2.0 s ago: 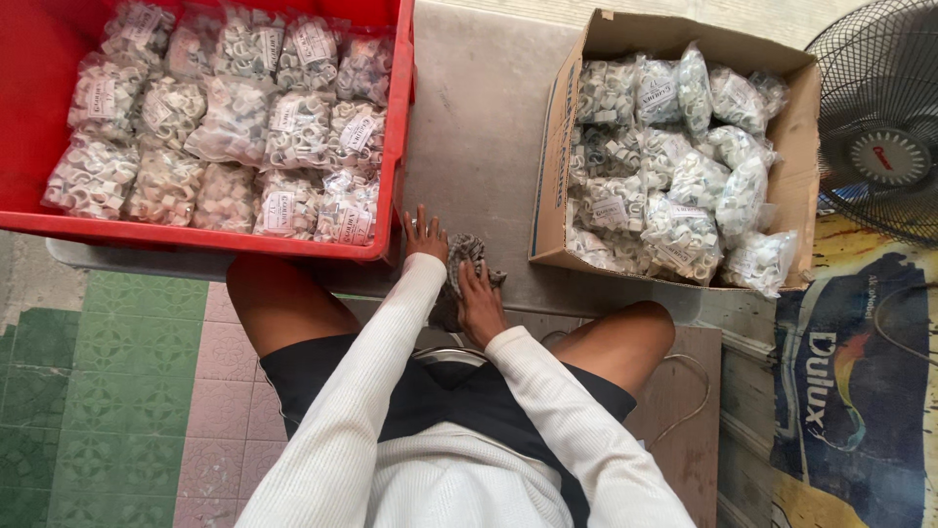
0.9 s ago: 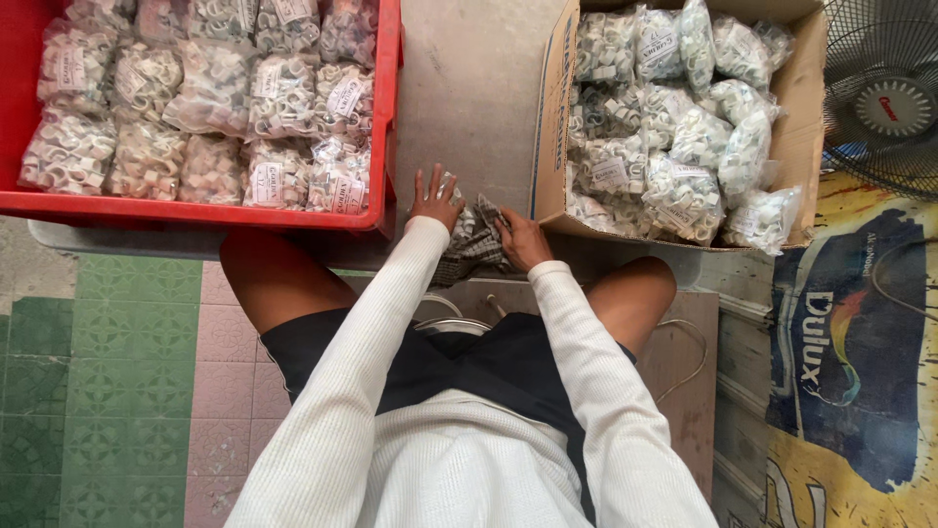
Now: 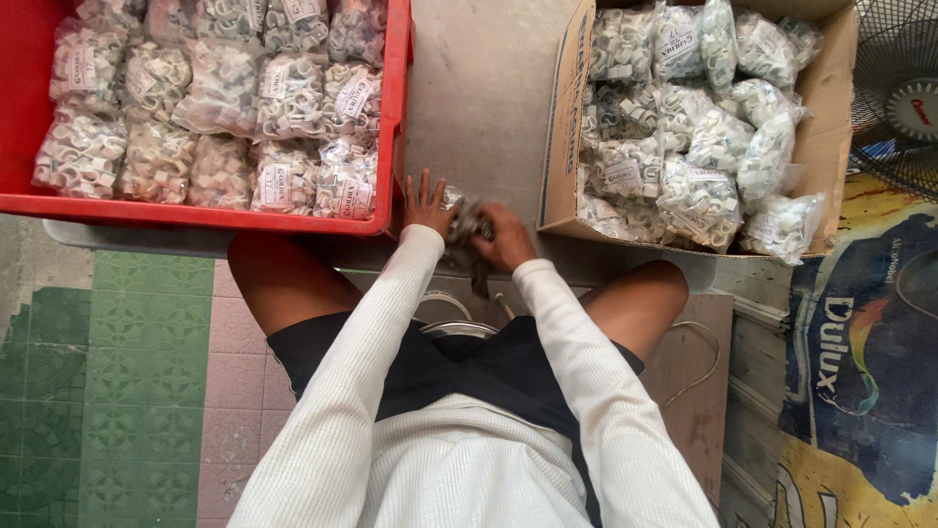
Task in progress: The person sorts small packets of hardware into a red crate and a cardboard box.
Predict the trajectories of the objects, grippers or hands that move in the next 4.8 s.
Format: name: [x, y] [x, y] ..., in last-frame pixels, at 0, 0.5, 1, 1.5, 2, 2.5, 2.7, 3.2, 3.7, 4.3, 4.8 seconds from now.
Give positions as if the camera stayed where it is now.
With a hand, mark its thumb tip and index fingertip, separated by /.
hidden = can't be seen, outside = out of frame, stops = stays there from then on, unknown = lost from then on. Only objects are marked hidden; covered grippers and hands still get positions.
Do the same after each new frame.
dark checkered cloth: [469, 239] [477, 234] [482, 232] [475, 226] [480, 226] [469, 263] [493, 223] [494, 244] [479, 216] [483, 273] [474, 235]
clear packet of white cable clips: [453, 210] [455, 214] [457, 219] [452, 219] [456, 223] [462, 221] [460, 226] [463, 217] [453, 233] [461, 234] [459, 222]
left hand: [450, 216]/[459, 204] [445, 215]/[462, 197] [445, 218]/[463, 198] [446, 216]/[464, 196] [450, 216]/[466, 198] [456, 215]/[465, 199] [461, 217]/[465, 204] [463, 224]/[456, 195] [448, 223]/[462, 216] [452, 225]/[469, 213] [446, 198]/[451, 180]
right hand: [469, 239]/[473, 215] [497, 201]/[500, 191] [495, 219]/[505, 197] [475, 217]/[488, 199] [490, 229]/[488, 204] [482, 262]/[476, 240] [501, 218]/[508, 195] [499, 234]/[505, 202] [491, 212]/[492, 187] [482, 269]/[479, 252] [480, 233]/[485, 218]

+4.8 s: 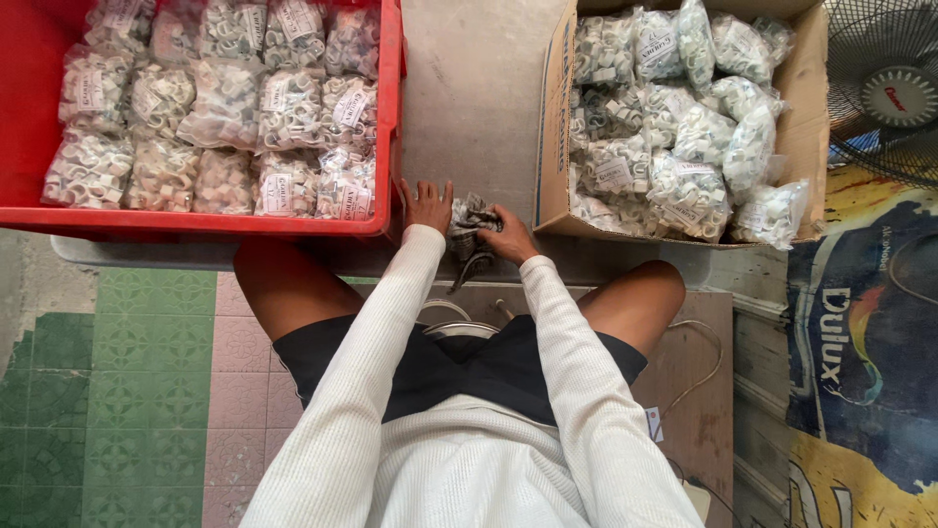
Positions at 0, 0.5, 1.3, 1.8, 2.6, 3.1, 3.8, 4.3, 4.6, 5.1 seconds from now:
dark checkered cloth: [472, 235] [486, 213] [492, 205] [482, 192] [478, 211] [498, 194] [479, 216] [486, 210] [487, 253] [480, 224]
clear packet of white cable clips: [457, 224] [462, 216] [471, 244] [466, 231] [456, 223] [468, 227] [453, 222] [461, 224] [465, 218] [455, 216]
left hand: [444, 201]/[447, 185] [453, 203]/[451, 206] [454, 256]/[457, 226] [447, 220]/[461, 208] [449, 223]/[456, 209] [451, 229]/[463, 206] [450, 226]/[456, 213] [452, 224]/[468, 204] [449, 201]/[458, 185] [453, 243]/[457, 194]
right hand: [478, 233]/[481, 218] [498, 216]/[499, 199] [500, 214]/[501, 184] [503, 213]/[488, 183] [493, 254]/[468, 222] [493, 217]/[499, 202] [496, 251]/[474, 215] [502, 241]/[484, 202] [506, 264]/[477, 238] [500, 235]/[485, 193]

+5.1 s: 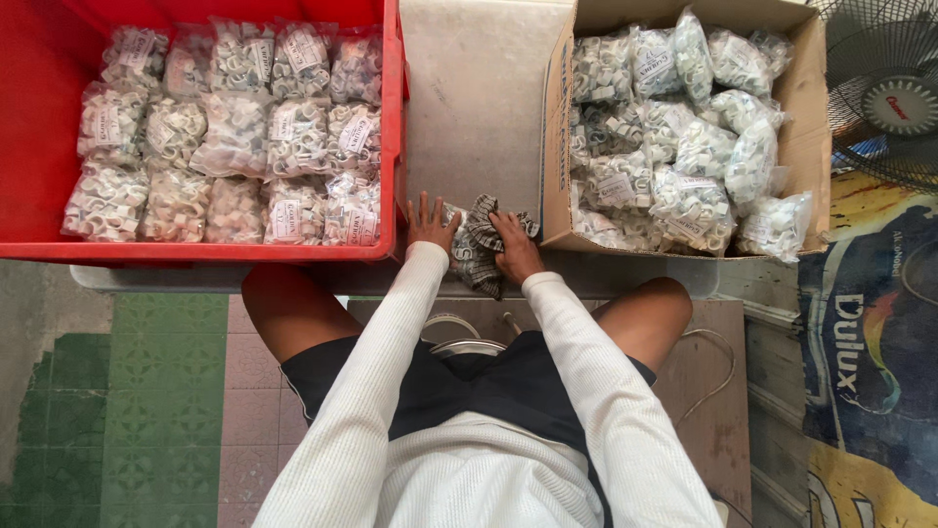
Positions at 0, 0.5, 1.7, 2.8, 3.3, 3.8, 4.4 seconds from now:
dark checkered cloth: [484, 245] [484, 245] [489, 250] [480, 279] [481, 246] [476, 267] [484, 265]
left hand: [458, 264]/[461, 216] [445, 235]/[459, 214] [446, 237]/[465, 216] [452, 221]/[456, 214] stops
right hand: [504, 255]/[488, 215] [495, 269]/[468, 229] [495, 257]/[492, 210] [499, 270]/[481, 242] [486, 271]/[481, 226] [485, 296]/[457, 261] [504, 263]/[490, 227]

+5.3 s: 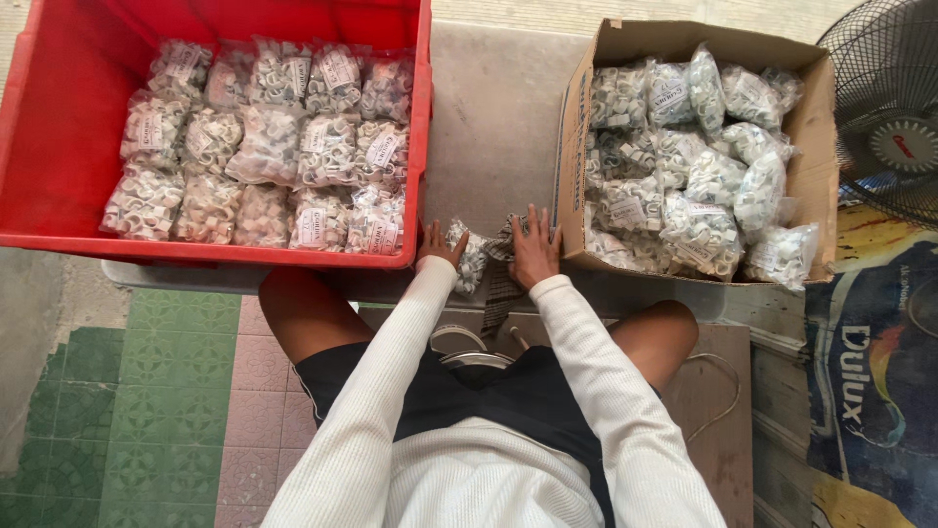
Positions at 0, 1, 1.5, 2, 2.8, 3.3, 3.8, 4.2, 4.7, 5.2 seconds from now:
dark checkered cloth: [503, 267] [515, 249] stops
clear packet of white cable clips: [466, 257] [474, 277] [473, 270] [471, 270] [450, 164] [283, 161] [231, 198] [241, 211] [252, 211] [234, 218]
left hand: [451, 255]/[468, 234] [471, 263]/[464, 216] [462, 255]/[467, 239] [457, 257]/[468, 242] [426, 209]/[450, 123] [285, 206]/[293, 114] [215, 195]/[240, 168] [240, 179]/[235, 200] [254, 213]/[253, 192] [297, 216]/[316, 195]
right hand: [515, 267]/[514, 219] [483, 255]/[498, 251] [482, 296]/[474, 246] [478, 275]/[474, 245] [463, 209]/[471, 144] [300, 202]/[299, 136] [243, 232]/[243, 175] [279, 236]/[255, 197] [289, 242]/[270, 209] [336, 221]/[314, 199]

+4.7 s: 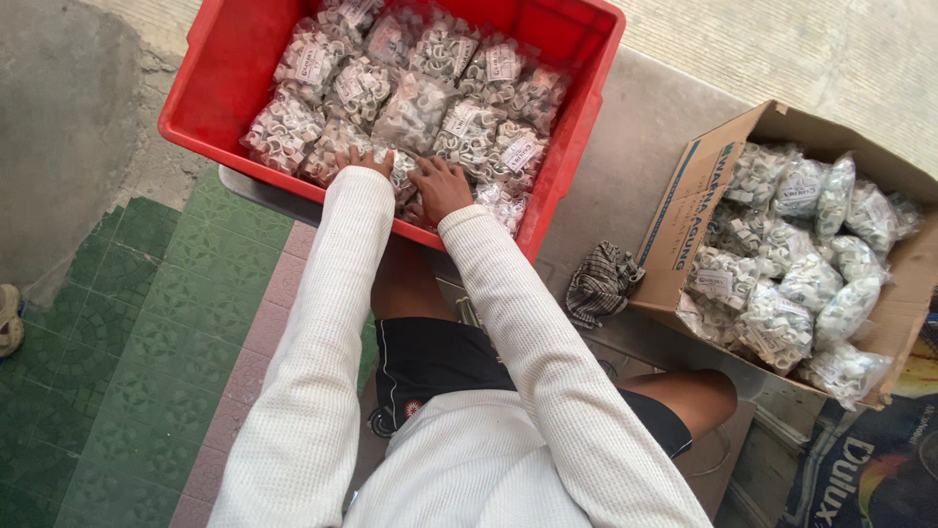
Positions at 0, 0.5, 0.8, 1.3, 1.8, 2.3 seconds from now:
left hand: [390, 174]/[393, 153] [433, 192]/[453, 177] [445, 195]/[461, 182] [458, 190]/[467, 178] [457, 190]/[465, 184] [485, 192]/[479, 183]
right hand: [414, 212]/[408, 176] [460, 206]/[447, 179] [452, 219]/[452, 188] [458, 202]/[460, 190] [462, 202]/[467, 200] [492, 211]/[490, 210]

